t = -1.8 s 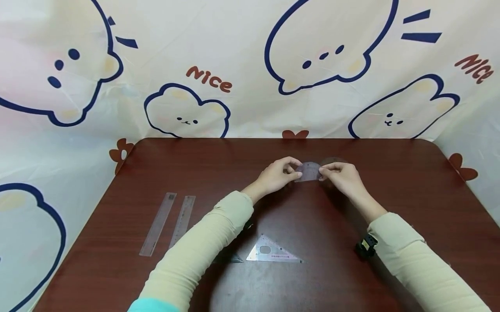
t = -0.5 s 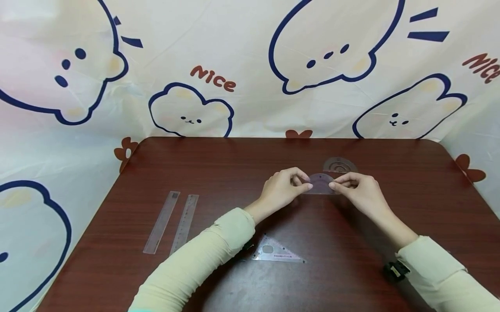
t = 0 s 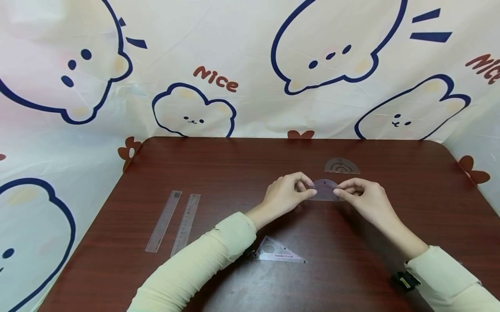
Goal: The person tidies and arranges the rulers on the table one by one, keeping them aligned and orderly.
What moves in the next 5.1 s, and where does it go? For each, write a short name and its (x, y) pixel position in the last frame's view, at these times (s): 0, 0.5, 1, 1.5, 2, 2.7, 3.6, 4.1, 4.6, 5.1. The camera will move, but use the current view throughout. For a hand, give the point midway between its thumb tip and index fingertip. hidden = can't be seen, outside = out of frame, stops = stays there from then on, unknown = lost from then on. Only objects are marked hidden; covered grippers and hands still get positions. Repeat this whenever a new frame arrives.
purple-tinted plastic protractor: (325, 190) (329, 197) (331, 204) (331, 209) (333, 213) (334, 224) (335, 237) (335, 245) (335, 251) (334, 255)
left hand: (310, 189) (313, 197) (314, 204) (315, 208) (316, 209) (316, 221) (317, 236) (317, 244) (316, 251) (315, 252)
right hand: (332, 189) (337, 196) (339, 202) (339, 208) (341, 212) (341, 223) (342, 236) (341, 243) (342, 251) (343, 255)

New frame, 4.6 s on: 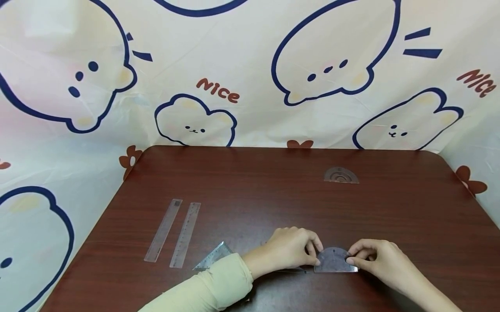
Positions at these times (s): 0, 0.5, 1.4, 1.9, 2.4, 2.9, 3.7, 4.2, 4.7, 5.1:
left hand: (316, 259) (315, 261) (316, 258) (317, 244) (317, 237) (315, 225) (317, 208) (317, 199) (319, 189) (320, 183)
right hand: (342, 260) (343, 264) (342, 262) (342, 253) (338, 239) (340, 222) (346, 201) (350, 195) (352, 186) (350, 180)

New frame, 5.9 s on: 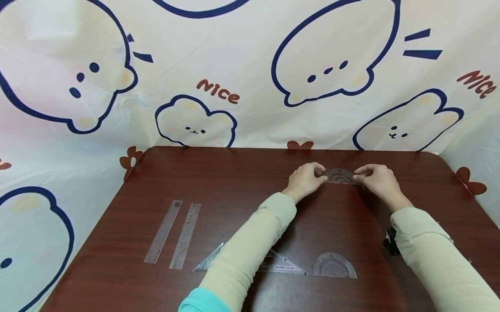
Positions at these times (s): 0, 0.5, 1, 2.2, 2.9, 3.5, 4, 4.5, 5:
left hand: (321, 174) (327, 173) (327, 174) (328, 183) (330, 183) (330, 183) (329, 182) (328, 183) (329, 179)

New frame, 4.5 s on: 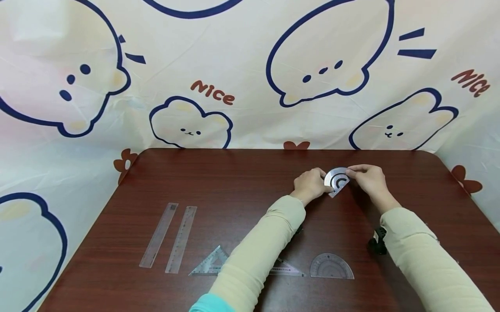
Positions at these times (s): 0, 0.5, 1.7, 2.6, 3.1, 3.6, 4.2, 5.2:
clear protractor with arc cutouts: (337, 180) (338, 179) (351, 181) (356, 196) (360, 202) (364, 209) (368, 216) (375, 235)
left hand: (325, 183) (326, 179) (336, 180) (341, 195) (344, 200) (347, 208) (351, 215) (359, 233)
right hand: (342, 170) (345, 171) (358, 179) (365, 195) (368, 198) (373, 205) (377, 212) (384, 232)

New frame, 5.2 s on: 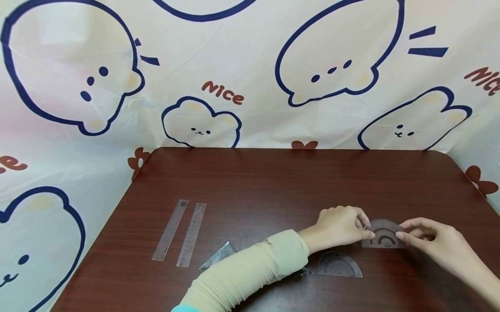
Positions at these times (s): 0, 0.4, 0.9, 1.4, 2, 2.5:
clear protractor with arc cutouts: (384, 234) (385, 242) (388, 251) (388, 261) (387, 264) (385, 265)
left hand: (367, 232) (370, 239) (372, 249) (373, 259) stops
right hand: (393, 231) (395, 240) (398, 248) (396, 258) stops

